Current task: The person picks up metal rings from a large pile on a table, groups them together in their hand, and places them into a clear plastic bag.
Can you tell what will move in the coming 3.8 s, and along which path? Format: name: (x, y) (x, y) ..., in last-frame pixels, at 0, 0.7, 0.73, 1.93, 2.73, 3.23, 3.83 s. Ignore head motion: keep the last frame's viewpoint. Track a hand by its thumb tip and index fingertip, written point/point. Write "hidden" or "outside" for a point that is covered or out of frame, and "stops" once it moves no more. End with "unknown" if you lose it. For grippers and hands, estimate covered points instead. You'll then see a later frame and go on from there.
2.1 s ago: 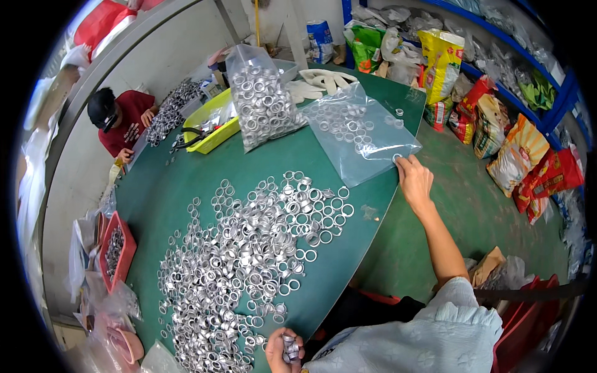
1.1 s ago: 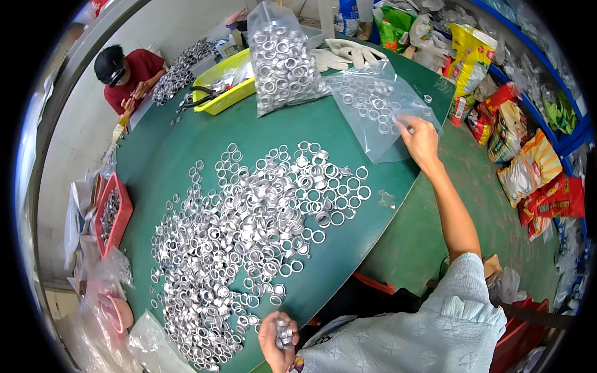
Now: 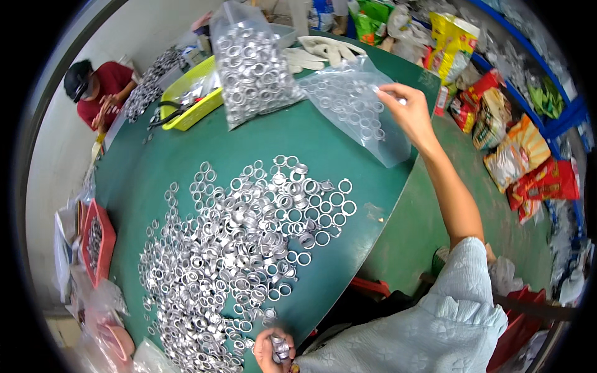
small handful of metal rings: hidden (383, 125) (383, 126) (403, 131) (397, 141) (414, 181) (370, 203)
right hand: (378, 96)/(379, 92) (370, 126)/(370, 122) (371, 127)/(372, 123) (382, 134)/(381, 131) (387, 141)/(388, 136) (392, 174)/(386, 177) (350, 211)/(345, 209)

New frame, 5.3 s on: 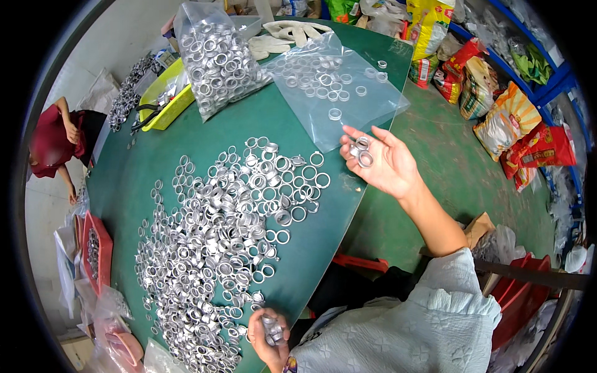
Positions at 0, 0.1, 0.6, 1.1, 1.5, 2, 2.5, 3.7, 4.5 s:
large handful of metal rings: (272, 329) (272, 329) (272, 329) (271, 330) (271, 330) (272, 330) (271, 329) (273, 330) (266, 341)
small handful of metal rings: (361, 152) (358, 161) (356, 180) (349, 177) (344, 175) (346, 193) (334, 193) (310, 251) (284, 292)
left hand: (254, 322)/(261, 310) (254, 323)/(261, 310) (253, 323)/(261, 310) (253, 324)/(261, 309) (252, 324)/(261, 310) (253, 323)/(261, 310) (252, 324)/(262, 310) (252, 321)/(262, 308) (245, 334)/(244, 320)
right hand: (373, 129)/(344, 128) (371, 136)/(338, 135) (356, 154)/(328, 158) (332, 168)/(328, 161) (329, 173)/(325, 177) (332, 200)/(326, 199) (333, 175)/(325, 181) (311, 221)/(288, 236) (284, 260)/(258, 278)

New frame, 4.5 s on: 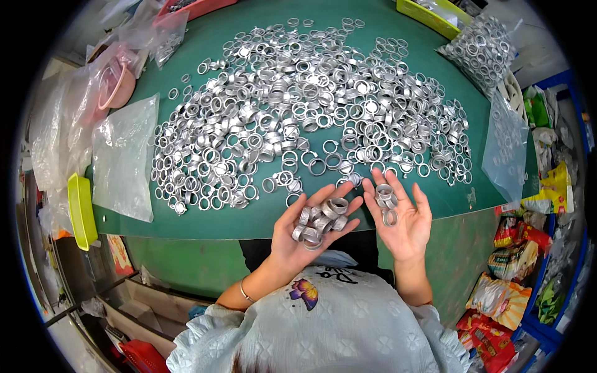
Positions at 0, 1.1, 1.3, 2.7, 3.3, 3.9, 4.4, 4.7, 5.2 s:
large handful of metal rings: (320, 222) (334, 209) (340, 211) hidden (187, 248) (190, 247) (189, 246) (182, 250) (163, 205)
small handful of metal rings: (386, 203) (356, 197) hidden hidden hidden hidden hidden hidden hidden
left hand: (303, 194)/(333, 183) (301, 186)/(336, 161) (324, 189)/(349, 167) (238, 195)/(250, 182) (167, 244)/(171, 233) (169, 243)/(174, 232) (168, 242)/(172, 231) (162, 246)/(164, 237) (166, 193)/(163, 188)
right hand: (417, 185)/(389, 171) (371, 207)/(356, 178) (342, 214)/(342, 186) (226, 233)/(213, 208) (196, 217)/(179, 208) (219, 153)/(199, 146) (182, 199)/(164, 191) (187, 180)/(174, 175) (209, 133)/(194, 130)

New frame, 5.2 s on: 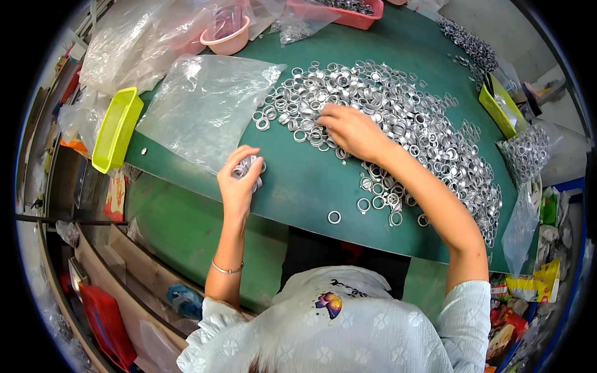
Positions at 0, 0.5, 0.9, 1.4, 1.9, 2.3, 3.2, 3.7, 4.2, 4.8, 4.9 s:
large handful of metal rings: (248, 171) (260, 158) (258, 164) (257, 162) (255, 161) (258, 161) (239, 158) (240, 162) (238, 163) (214, 146) (207, 135)
crinkled clear plastic bag: (209, 105) (209, 105) (209, 105) (209, 105) (196, 109) (202, 107) (202, 107) (198, 109) (198, 109) (186, 114) (188, 110)
left hand: (258, 161)/(256, 154) (267, 161)/(268, 150) (264, 165)/(269, 153) (264, 172)/(270, 158) (262, 172)/(268, 159) (261, 172)/(268, 160) (244, 164)/(248, 153) (244, 168)/(248, 155) (245, 167)/(247, 157) (208, 127)/(209, 124) (195, 117)/(195, 115)
right hand: (333, 131)/(321, 120) (348, 198)/(345, 188) (282, 129)/(277, 114) (252, 97)/(250, 95) (237, 83)/(243, 82) (246, 111)/(243, 104) (277, 124)/(278, 120) (260, 109)/(259, 107) (243, 104)/(244, 103) (219, 102)/(220, 99) (218, 98)/(219, 95)

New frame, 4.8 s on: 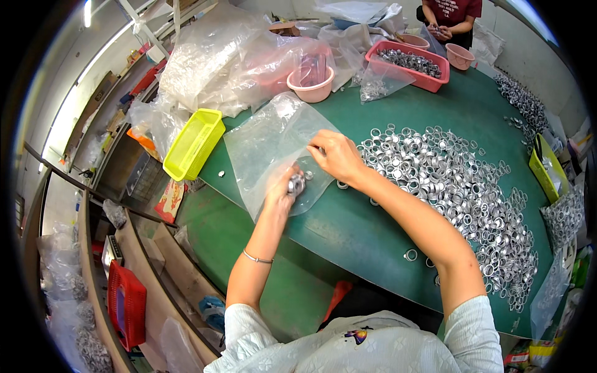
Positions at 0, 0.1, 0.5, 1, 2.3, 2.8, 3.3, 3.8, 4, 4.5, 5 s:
large handful of metal rings: (296, 185) (290, 173) hidden hidden hidden hidden hidden hidden hidden hidden hidden
crinkled clear plastic bag: (281, 152) (285, 150) (287, 149) (280, 152) (293, 156) stops
silver metal ring: hidden hidden hidden hidden hidden hidden (451, 271) (459, 273) (448, 285) (444, 287) (444, 288)
left hand: (294, 165)/(294, 163) (282, 153)/(282, 151) (299, 161)/(291, 149) (308, 167)/(306, 155) (411, 248)/(426, 238) (441, 264)/(453, 242) (411, 263)/(420, 248) (424, 277)/(436, 259) (441, 296)/(453, 272) (438, 295)/(446, 283) (436, 296)/(445, 284)
right hand: (312, 148)/(313, 146) (313, 145)/(314, 143) (357, 187)/(358, 174) (419, 260)/(419, 236) (414, 284)/(425, 258) (446, 269)/(457, 249) (461, 262)/(466, 251) (457, 272)/(457, 265) (448, 282)/(446, 276) (449, 292)/(450, 280) (441, 299)/(451, 279)

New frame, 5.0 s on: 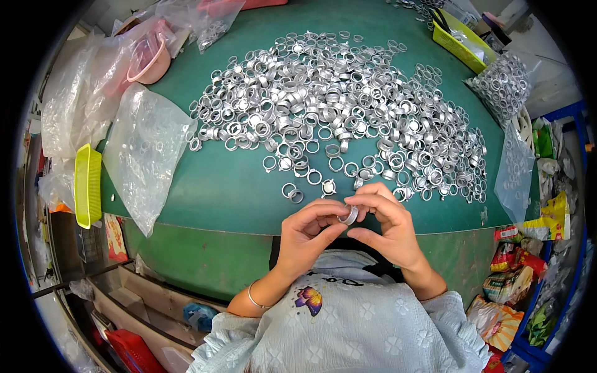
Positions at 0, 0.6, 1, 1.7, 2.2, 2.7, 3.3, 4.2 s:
silver metal ring: (348, 214) (393, 201) (419, 213) (383, 220) hidden hidden (441, 237) (433, 225)
silver metal ring: hidden hidden (399, 195) (355, 221) (349, 217) (346, 218) (392, 222) (384, 231)
silver metal ring: hidden hidden (395, 161) (395, 161) (396, 160) (446, 186) (419, 229) (420, 214)
left hand: (342, 228)/(347, 210) (334, 224)/(339, 203) (336, 224)/(344, 210) (363, 234)/(365, 205) (355, 226)/(359, 206) (350, 223)/(354, 207) (402, 240)/(413, 213) (387, 219)/(399, 228)
right hand: (350, 231)/(348, 203) (385, 210)/(397, 181) (401, 204)/(404, 192) (367, 214)/(364, 214) (397, 168)/(405, 155) (460, 187)/(436, 187) (411, 241)/(424, 221) (417, 216)/(417, 216)

